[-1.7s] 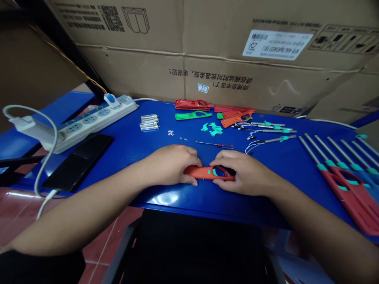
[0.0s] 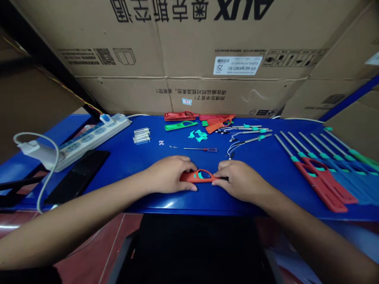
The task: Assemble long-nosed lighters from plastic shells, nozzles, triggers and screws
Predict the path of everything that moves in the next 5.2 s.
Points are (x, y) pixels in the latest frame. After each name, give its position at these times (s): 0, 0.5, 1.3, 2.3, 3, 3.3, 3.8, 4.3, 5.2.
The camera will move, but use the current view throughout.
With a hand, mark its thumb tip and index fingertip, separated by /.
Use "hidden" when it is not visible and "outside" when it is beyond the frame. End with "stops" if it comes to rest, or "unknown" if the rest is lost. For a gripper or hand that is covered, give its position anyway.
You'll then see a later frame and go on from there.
orange long-nosed lighter: (201, 176) (204, 176) (201, 176) (189, 160) (202, 152) (200, 163) stops
tiny metal screw: (175, 148) (175, 148) (175, 148) (175, 148) (175, 148) (175, 148) (175, 148) (175, 148) (190, 149)
left hand: (198, 190)/(199, 173) (211, 183)/(211, 173) (206, 183)/(199, 174) (190, 164)/(187, 166) (191, 155)/(194, 151) (190, 169)/(194, 164) (159, 142)/(158, 142) (170, 147)/(170, 148) (193, 150)/(191, 154)
right hand: (213, 181)/(212, 181) (221, 175)/(217, 171) (226, 178)/(222, 175) (198, 165)/(201, 167) (213, 156)/(209, 155) (210, 171)/(212, 172) (207, 150)/(204, 146) (206, 151)/(203, 146) (192, 152)/(192, 153)

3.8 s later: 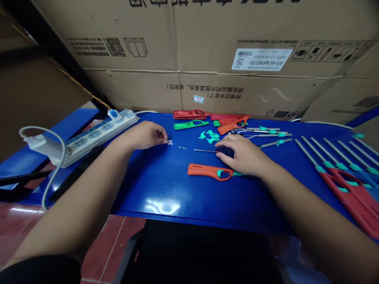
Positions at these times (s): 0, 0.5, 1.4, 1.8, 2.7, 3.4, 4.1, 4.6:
orange long-nosed lighter: (220, 173) (220, 173) (220, 173) (220, 173) (220, 173) (219, 184) (218, 182) (217, 181)
tiny metal screw: (184, 148) (184, 148) (204, 153) (205, 155) (204, 155) hidden hidden hidden
left hand: (167, 141)/(167, 141) (179, 147)/(179, 148) (207, 154)/(204, 157) (207, 157)/(204, 157) (204, 160)/(201, 160) (195, 176)/(200, 164) (196, 181)/(198, 169) (194, 180)/(197, 168)
right hand: (219, 154)/(216, 148) (218, 154)/(215, 148) (206, 157)/(206, 158) (208, 158)/(205, 159) (209, 158)/(206, 160) (202, 172)/(199, 174) (202, 174)/(203, 176) (200, 172)/(202, 172)

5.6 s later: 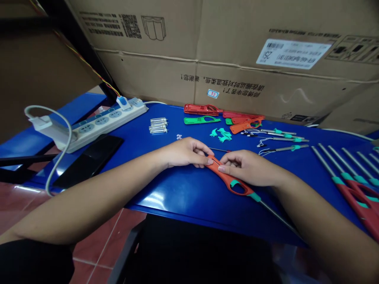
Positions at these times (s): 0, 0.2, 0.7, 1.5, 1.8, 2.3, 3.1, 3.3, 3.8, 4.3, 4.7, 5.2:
orange long-nosed lighter: (233, 182) (235, 183) (235, 180) (212, 153) (209, 154) (212, 162) (208, 165) (206, 165) (207, 164) (208, 167) stops
small screwdriver with purple-red handle: hidden hidden hidden hidden hidden (224, 150) (224, 150) (225, 151) (249, 137) (251, 149) (245, 154) (244, 154)
left hand: (215, 165)/(215, 158) (214, 163)/(215, 156) (218, 156)/(217, 149) (211, 166)/(215, 157) (202, 166)/(211, 157) (219, 174)/(225, 155) (214, 173)/(219, 163) (213, 174)/(218, 164) (216, 174)/(223, 160) (216, 177)/(223, 164) (217, 177)/(224, 164) (217, 177)/(225, 167)
right hand: (217, 170)/(222, 173) (217, 172)/(221, 173) (218, 165)/(220, 165) (230, 153)/(233, 148) (231, 152)/(228, 154) (220, 158)/(226, 169) (217, 161)/(224, 174) (226, 151)/(227, 159) (246, 143)/(248, 137) (250, 142)/(251, 143) (241, 150)/(243, 152) (239, 149)/(243, 151)

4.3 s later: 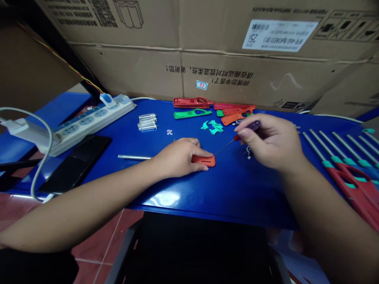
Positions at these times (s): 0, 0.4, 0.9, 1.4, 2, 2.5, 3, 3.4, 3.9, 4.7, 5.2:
small screwdriver with purple-red handle: (237, 138) (232, 144) (230, 144) (232, 144) (231, 146) (234, 150) (236, 152) (222, 145) (224, 142) (221, 143) (216, 147)
right hand: (236, 131)/(238, 132) (228, 140)/(230, 142) (225, 139)/(230, 141) (226, 141)/(230, 142) (225, 143)/(230, 144) (227, 148)/(236, 150) (237, 154)/(240, 154) (224, 144)/(218, 142) (220, 138)/(210, 136) (224, 148)/(204, 139) (217, 149)/(208, 148)

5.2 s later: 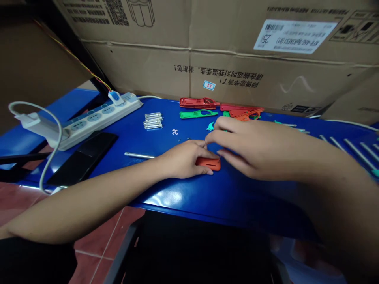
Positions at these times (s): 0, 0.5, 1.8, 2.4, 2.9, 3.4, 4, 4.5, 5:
small screwdriver with purple-red handle: (224, 149) (232, 147) (236, 144) (234, 149) (231, 149) (234, 151) stops
right hand: (225, 151)/(215, 149) (220, 149)/(221, 145) (225, 139)/(232, 146) (234, 150)/(224, 150) (234, 152)/(220, 151) (232, 154)/(230, 152) (225, 152)/(233, 150) (239, 153)/(235, 150) (237, 151)/(236, 150)

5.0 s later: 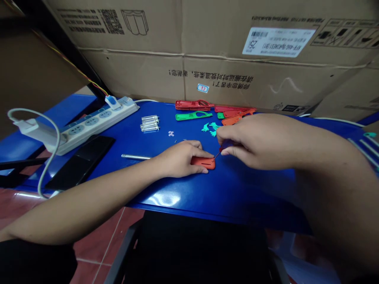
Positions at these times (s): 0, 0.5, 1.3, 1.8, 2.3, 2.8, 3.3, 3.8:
orange long-nosed lighter: (199, 162) (198, 162) (178, 160) (213, 100) (203, 136) (242, 101) hidden (369, 211)
left hand: (208, 173)/(215, 160) (207, 173)/(215, 159) (179, 105)/(181, 105) (191, 131)/(188, 150) (205, 132)/(188, 156) (203, 131)/(188, 156) (192, 120)/(182, 145) (201, 137)/(186, 149)
right hand: (229, 149)/(229, 149) (231, 150)/(233, 151) (193, 174)/(182, 157) (223, 141)/(213, 114) (214, 156)/(201, 138) (225, 134)/(224, 118) (308, 162)/(313, 147) (330, 196)/(334, 189)

